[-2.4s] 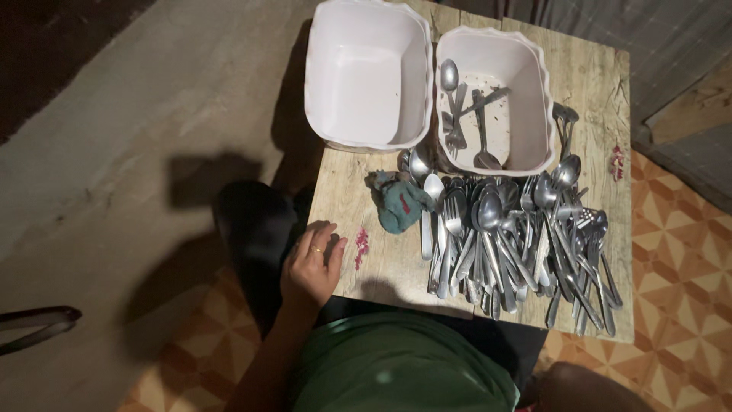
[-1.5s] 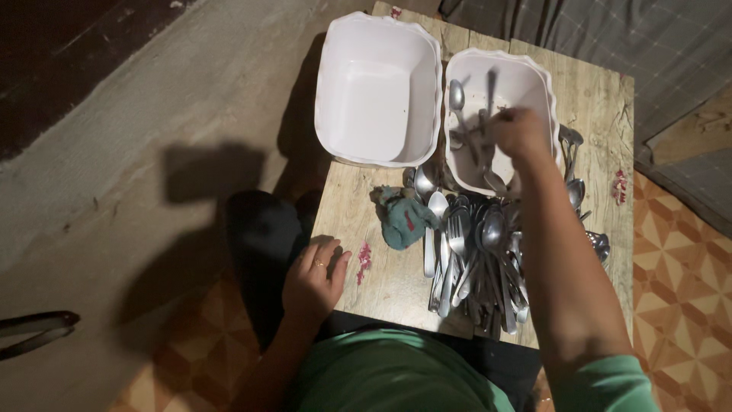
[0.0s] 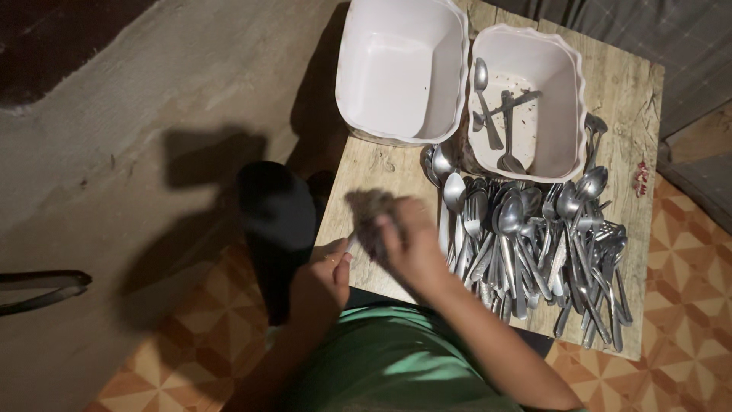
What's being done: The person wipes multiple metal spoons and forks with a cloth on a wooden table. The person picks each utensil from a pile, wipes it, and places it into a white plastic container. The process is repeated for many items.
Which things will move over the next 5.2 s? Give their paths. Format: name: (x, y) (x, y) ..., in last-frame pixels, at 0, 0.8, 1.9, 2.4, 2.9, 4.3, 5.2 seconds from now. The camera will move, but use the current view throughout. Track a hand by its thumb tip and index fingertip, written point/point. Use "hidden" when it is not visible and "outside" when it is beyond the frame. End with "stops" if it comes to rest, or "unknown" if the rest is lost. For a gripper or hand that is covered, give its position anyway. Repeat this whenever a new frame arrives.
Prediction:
metal fork: (351, 241) (354, 239) (359, 231) (360, 233) (360, 237) (358, 236) (373, 223)
teal cloth: (374, 223) (369, 223) (387, 219) (393, 198) (376, 214) (391, 205) (435, 212)
left hand: (345, 257)/(344, 243) (350, 258)/(353, 248) (342, 250)/(346, 234) (344, 254)/(346, 240) (347, 250)/(349, 240) (343, 255)/(347, 237) (359, 240)/(357, 231)
right hand: (383, 221)/(386, 211) (371, 226)/(373, 220) (388, 218)/(390, 209) (393, 198)/(393, 188) (373, 214)/(375, 206) (396, 193)/(399, 190) (437, 188)/(439, 193)

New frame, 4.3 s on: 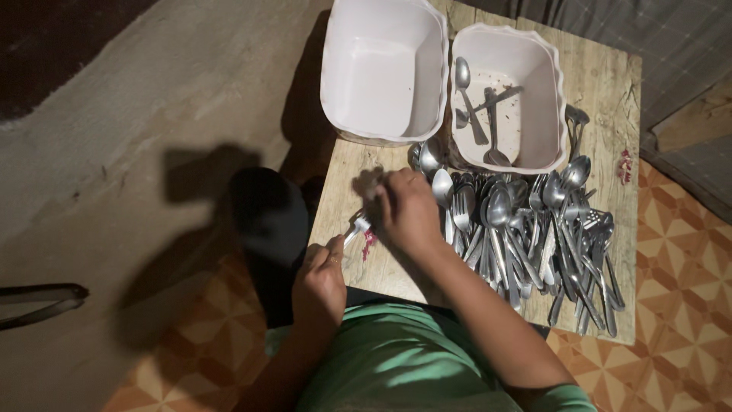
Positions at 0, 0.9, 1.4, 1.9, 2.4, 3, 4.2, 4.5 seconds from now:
metal fork: (349, 237) (362, 223) (373, 220) (379, 231) (363, 217) stops
teal cloth: (380, 204) (424, 208) (439, 223) (455, 221) (454, 217) (369, 213) (360, 220) (398, 198)
left hand: (335, 256)/(338, 238) (350, 241)/(348, 232) (375, 245)/(366, 231) (370, 204)/(388, 197) (348, 236)/(341, 221) (353, 237)/(345, 220) stops
right hand: (383, 192)/(386, 188) (424, 185)/(426, 189) (452, 198)/(447, 204) (475, 196)/(471, 200) (470, 194)/(467, 193) (364, 228)/(358, 219) (360, 229)/(358, 218) (391, 183)/(397, 201)

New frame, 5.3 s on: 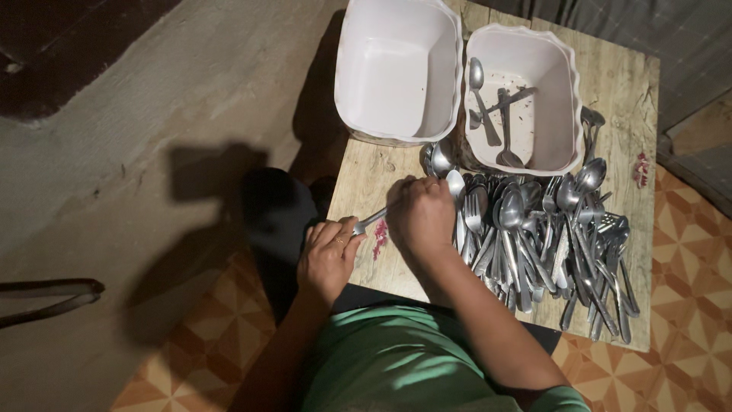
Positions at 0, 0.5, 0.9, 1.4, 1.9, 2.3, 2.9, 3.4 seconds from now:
metal fork: (374, 217) (373, 218) (364, 215) (370, 221) (369, 218) (368, 222) (367, 224) (366, 258)
teal cloth: (404, 201) (406, 197) (421, 205) (372, 212) (361, 226) (400, 188) (395, 192) (419, 201)
left hand: (365, 238)/(354, 218) (363, 239)/(354, 220) (343, 236)/(339, 232) (350, 239)/(343, 237) (345, 240)/(339, 238) (349, 239)/(340, 238) (344, 241)/(337, 239) (352, 258)/(352, 251)
right hand: (406, 186)/(410, 196) (404, 182)/(409, 191) (423, 186)/(429, 186) (369, 218)/(364, 207) (356, 235)/(354, 226) (398, 179)/(402, 183) (392, 182)/(395, 182) (384, 263)/(386, 256)

